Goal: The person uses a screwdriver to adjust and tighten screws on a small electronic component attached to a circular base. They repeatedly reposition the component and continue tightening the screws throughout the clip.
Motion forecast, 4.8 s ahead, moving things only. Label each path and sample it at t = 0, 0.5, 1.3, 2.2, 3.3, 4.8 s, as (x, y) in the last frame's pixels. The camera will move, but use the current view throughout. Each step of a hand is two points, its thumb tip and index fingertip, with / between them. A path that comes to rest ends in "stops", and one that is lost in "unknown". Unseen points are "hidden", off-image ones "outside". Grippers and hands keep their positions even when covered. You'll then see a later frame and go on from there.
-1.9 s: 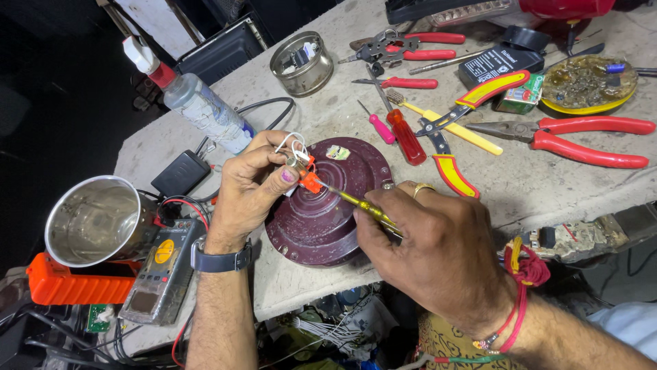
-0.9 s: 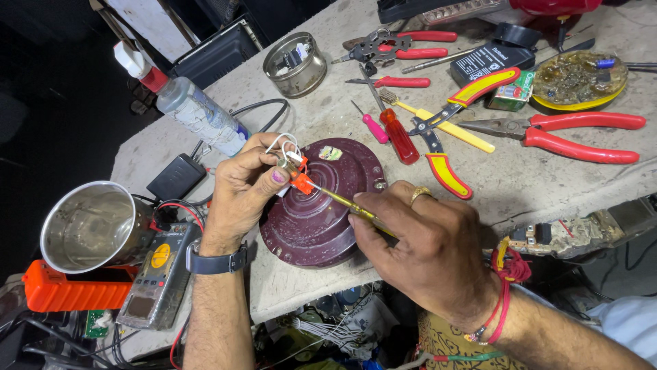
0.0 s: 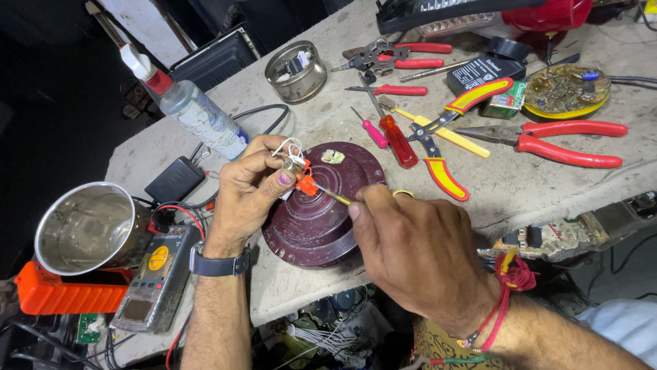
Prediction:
yellow tester screwdriver: (347, 202) (342, 203) (369, 211) (353, 206) (351, 205) (342, 214)
left hand: (293, 176)/(294, 170) (294, 177)/(295, 171) (291, 176)/(293, 172) (298, 179)/(297, 173) (296, 177)/(296, 177) (321, 201)/(313, 174)
right hand: (353, 211)/(369, 210) (350, 224)/(351, 203) (363, 221)/(367, 200) (352, 221)/(377, 225) (351, 218)/(367, 214) (344, 229)/(347, 202)

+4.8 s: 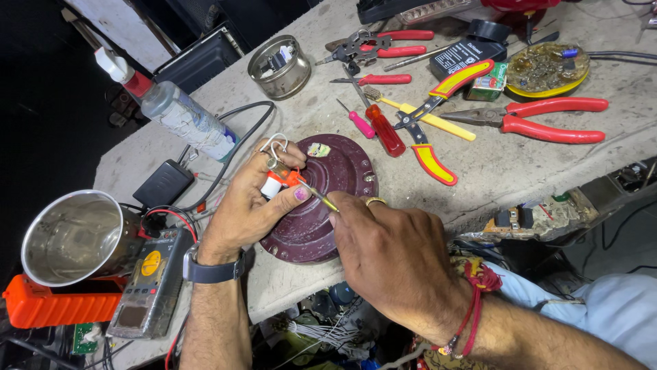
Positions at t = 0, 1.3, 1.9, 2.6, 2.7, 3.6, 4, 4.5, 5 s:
yellow tester screwdriver: (331, 206) (320, 193) (320, 193) (326, 196) (319, 193) (320, 189) (356, 186) (331, 168) (307, 179)
left hand: (310, 194)/(300, 168) (307, 192)/(298, 172) (307, 191)/(299, 173) (307, 193)/(300, 174) (308, 192)/(300, 173) (307, 192)/(299, 169) (304, 194)/(293, 159) (290, 199)/(280, 161) (291, 198)/(280, 161)
right hand: (333, 221)/(335, 194) (347, 214)/(333, 190) (326, 213)/(334, 198) (338, 209)/(344, 204) (346, 218)/(334, 193) (348, 210)/(334, 186) (358, 196)/(363, 182) (317, 176)/(312, 161) (309, 180)/(295, 170)

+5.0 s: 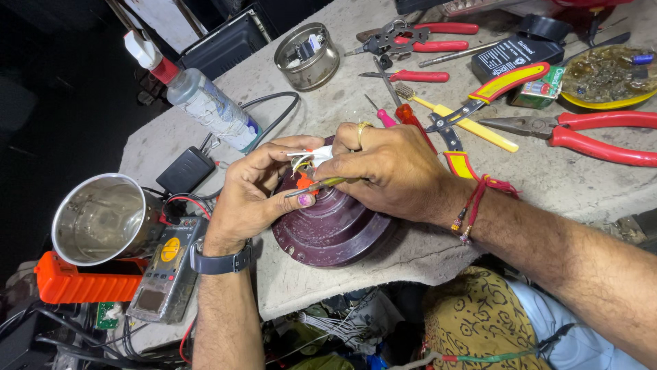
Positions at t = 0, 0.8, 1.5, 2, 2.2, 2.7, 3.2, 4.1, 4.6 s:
yellow tester screwdriver: (331, 183) (332, 170) (352, 144) (350, 149) (351, 149) (348, 160) (332, 180) (326, 195) (333, 182)
left hand: (312, 200)/(303, 161) (312, 201)/(310, 154) (322, 181)/(305, 167) (312, 188)/(309, 168) (311, 186)/(310, 166) (301, 190)/(277, 153) (324, 205)/(317, 156) (330, 204)/(313, 155) (328, 212)/(311, 157)
right hand: (333, 184)/(318, 174) (333, 182)/(318, 166) (330, 168)/(331, 167) (331, 171)/(332, 166) (331, 171)/(329, 165) (328, 180)/(322, 168) (330, 186)/(325, 178) (335, 197)/(323, 176) (323, 186)/(317, 173)

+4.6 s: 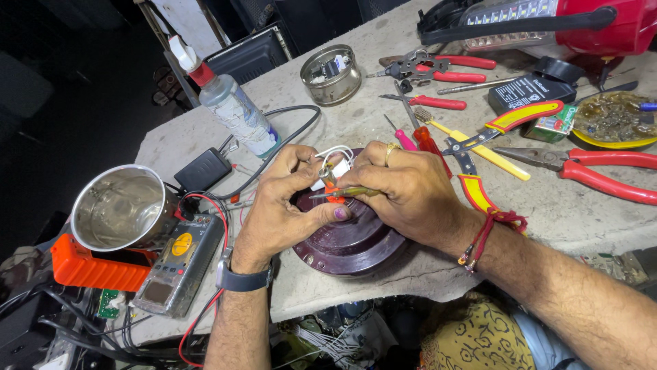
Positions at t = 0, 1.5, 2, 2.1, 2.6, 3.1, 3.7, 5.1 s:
yellow tester screwdriver: (355, 191) (387, 174) (403, 154) (443, 127) (408, 219) (395, 220) (365, 211) (381, 219)
orange terminal block with white capacitor and wires: (332, 179) (322, 184) (323, 185) (320, 186) (321, 185) (322, 186) stops
left hand: (347, 220)/(334, 166) (349, 207)/(342, 178) (347, 204)/(336, 183) (345, 205)/(335, 185) (345, 205)/(335, 186) (342, 204)/(335, 184) stops
right hand: (345, 195)/(342, 181) (367, 186)/(363, 153) (376, 166)/(381, 152) (420, 136)/(427, 136) (406, 233)/(406, 211) (391, 233)/(391, 209) (381, 227)/(376, 209) (374, 232)/(388, 209)

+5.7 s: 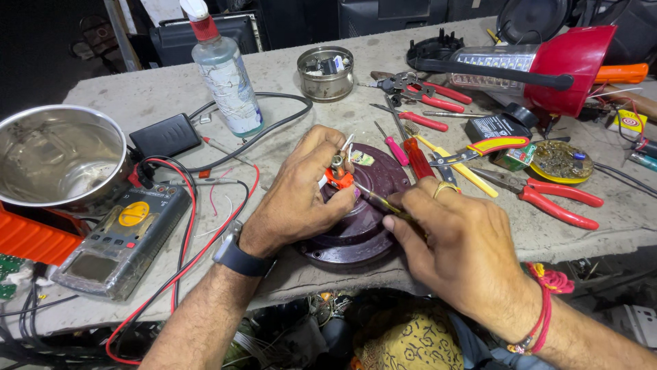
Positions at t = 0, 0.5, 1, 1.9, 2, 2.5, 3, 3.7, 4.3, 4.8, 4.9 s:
yellow tester screwdriver: (395, 210) (397, 205) (397, 211) (377, 201) (395, 211) (374, 200) (398, 218) (410, 225) (407, 179) (361, 179) (362, 180)
left hand: (347, 190)/(344, 168) (349, 191)/(344, 167) (348, 192)/(345, 167) (354, 192)/(345, 151) (356, 195)/(347, 154) (356, 191)/(347, 157) (353, 187)/(342, 161) (355, 192)/(349, 162) (354, 199)/(349, 155) (348, 201)/(353, 152) (348, 201)/(355, 153)
right hand: (392, 225)/(402, 207) (391, 218)/(402, 203) (398, 229)/(403, 210) (390, 219)/(383, 207) (391, 197)/(389, 218) (402, 243)/(386, 204) (391, 221)/(390, 204) (398, 199)/(390, 205) (382, 185)/(399, 142) (347, 190)/(368, 158) (348, 193)/(369, 162)

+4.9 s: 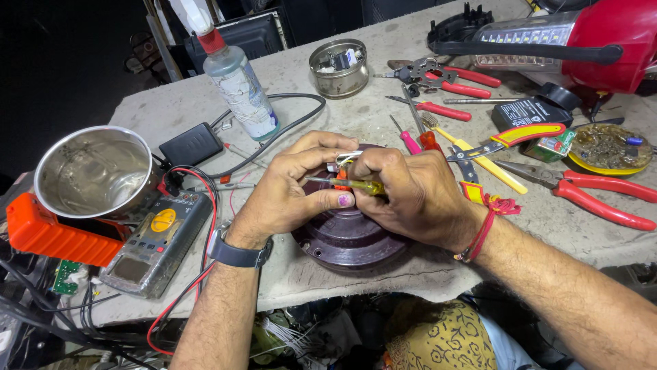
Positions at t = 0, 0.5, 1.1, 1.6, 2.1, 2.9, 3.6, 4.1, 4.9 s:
yellow tester screwdriver: (361, 185) (416, 180) (411, 132) (415, 159) (403, 162) (407, 182) (400, 115) (399, 130) (441, 137)
orange terminal block with white capacitor and wires: (342, 171) (348, 168) (347, 165) (356, 169) (355, 166) (354, 166) (351, 160) (348, 161) (349, 167)
left hand: (351, 206)/(356, 156) (349, 205)/(355, 153) (340, 203)/(338, 145) (341, 198)/(345, 160) (362, 204)/(366, 185) (349, 192)/(351, 183) (362, 215)/(340, 206) (359, 218)/(341, 207) (362, 214)/(345, 180)
right hand: (350, 198)/(365, 167) (385, 177)/(409, 148) (385, 148)/(383, 125) (405, 177)/(387, 164) (381, 185)/(380, 177) (375, 193)/(392, 199) (380, 123)/(382, 141) (376, 142)/(379, 153) (420, 152)/(413, 146)

